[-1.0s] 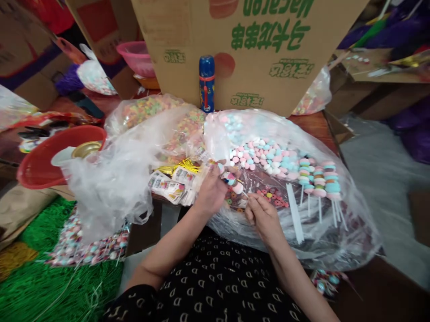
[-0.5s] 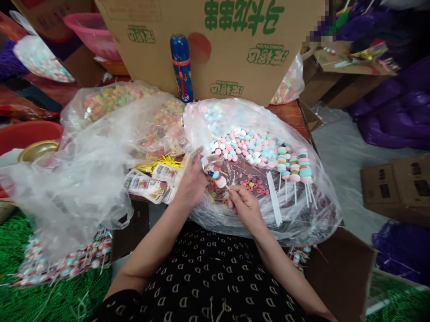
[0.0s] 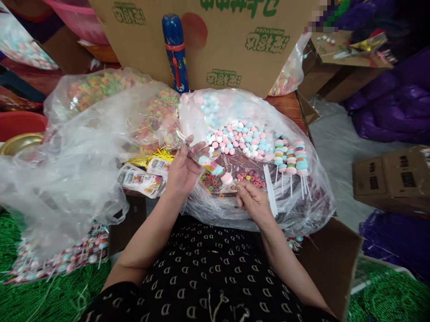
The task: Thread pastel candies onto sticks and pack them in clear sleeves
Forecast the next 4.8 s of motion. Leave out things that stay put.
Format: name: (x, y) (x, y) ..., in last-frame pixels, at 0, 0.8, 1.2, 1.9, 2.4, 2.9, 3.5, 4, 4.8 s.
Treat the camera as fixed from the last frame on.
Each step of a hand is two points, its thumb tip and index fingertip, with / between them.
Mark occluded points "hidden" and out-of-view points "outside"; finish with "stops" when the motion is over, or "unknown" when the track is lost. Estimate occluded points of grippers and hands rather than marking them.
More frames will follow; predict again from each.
pastel candy skewer: (216, 170) (212, 171) (212, 170) (209, 164) (209, 169) (212, 157) (213, 156) (209, 157) (241, 170)
clear printed sleeve: (197, 155) (198, 158) (201, 158) (204, 156) (205, 163) (208, 152) (211, 152) (208, 155) (243, 168)
left hand: (186, 140)/(191, 138) (194, 143)/(200, 139) (205, 148)/(209, 148) (219, 161)/(220, 163) (214, 155)/(214, 156) (220, 172)/(221, 176) (221, 172)/(221, 170) (227, 165)/(220, 178) (237, 187)/(232, 190)
right hand: (236, 186)/(230, 189) (226, 187)/(221, 195) (224, 186)/(218, 184) (224, 189)/(218, 187) (221, 190)/(216, 189) (225, 183)/(222, 183) (224, 184)/(217, 171) (221, 186)/(219, 183) (229, 176)/(228, 170)

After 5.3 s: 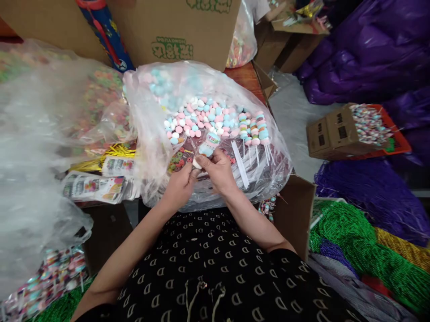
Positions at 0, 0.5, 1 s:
pastel candy skewer: (207, 148) (159, 129) (152, 130)
clear printed sleeve: (209, 146) (159, 125) (152, 127)
left hand: (203, 168)/(198, 173) (165, 145)/(164, 159) (155, 146)/(158, 160)
right hand: (194, 154)/(199, 154) (244, 142)/(240, 141) (208, 161)/(203, 162)

